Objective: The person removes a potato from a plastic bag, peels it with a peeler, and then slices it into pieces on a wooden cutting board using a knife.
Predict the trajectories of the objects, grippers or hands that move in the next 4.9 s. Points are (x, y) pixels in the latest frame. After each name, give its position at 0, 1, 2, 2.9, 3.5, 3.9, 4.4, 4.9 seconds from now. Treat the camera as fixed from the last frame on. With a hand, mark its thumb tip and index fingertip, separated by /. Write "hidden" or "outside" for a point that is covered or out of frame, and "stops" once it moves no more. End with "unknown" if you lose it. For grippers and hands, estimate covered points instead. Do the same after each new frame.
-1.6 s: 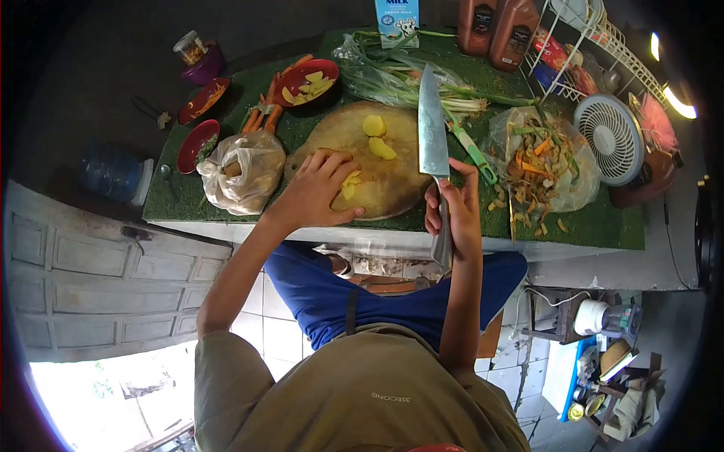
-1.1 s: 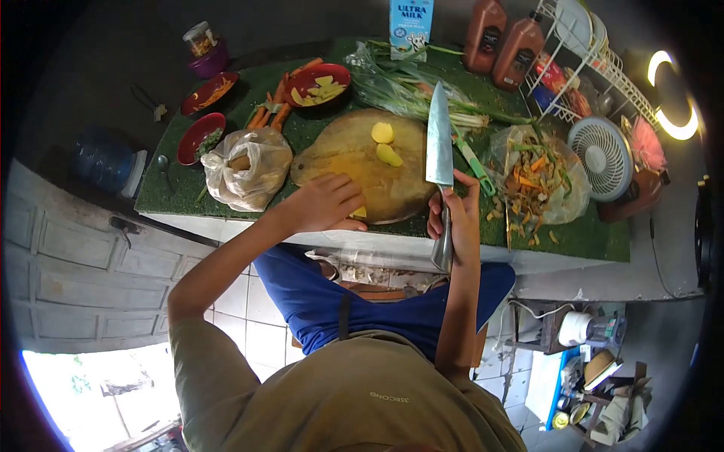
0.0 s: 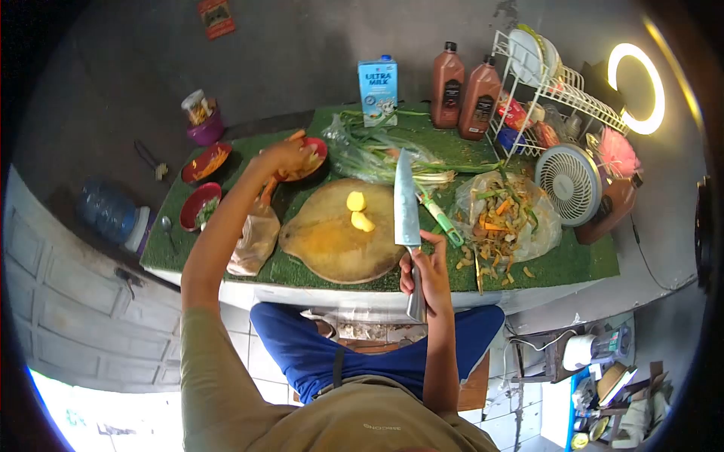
large steel kitchen knife: (408, 234) (400, 234) (348, 251) (342, 246) (346, 242) (342, 248) (343, 242) (341, 248)
peeled potato wedge: (362, 221) (342, 236) (339, 238) (335, 241) (340, 237) (340, 241) stops
left hand: (312, 145)/(305, 146) (337, 252)/(347, 222) (339, 241)/(335, 230) stops
right hand: (415, 248)/(419, 236) (405, 246)/(410, 232) (348, 264)/(355, 244) (343, 262)/(345, 242) (348, 255)/(351, 235) (345, 262)/(346, 242) stops

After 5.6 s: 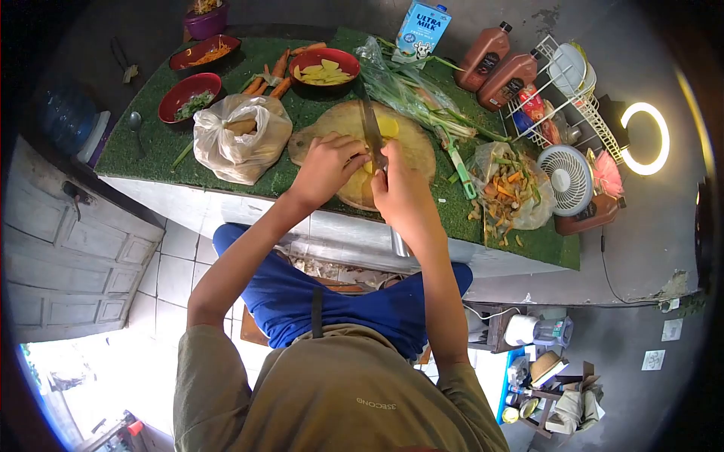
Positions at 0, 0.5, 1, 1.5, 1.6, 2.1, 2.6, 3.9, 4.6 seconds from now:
large steel kitchen knife: (380, 165) (377, 165) (369, 153) (376, 164) (375, 164) (369, 158) (376, 161) (371, 160) (369, 161)

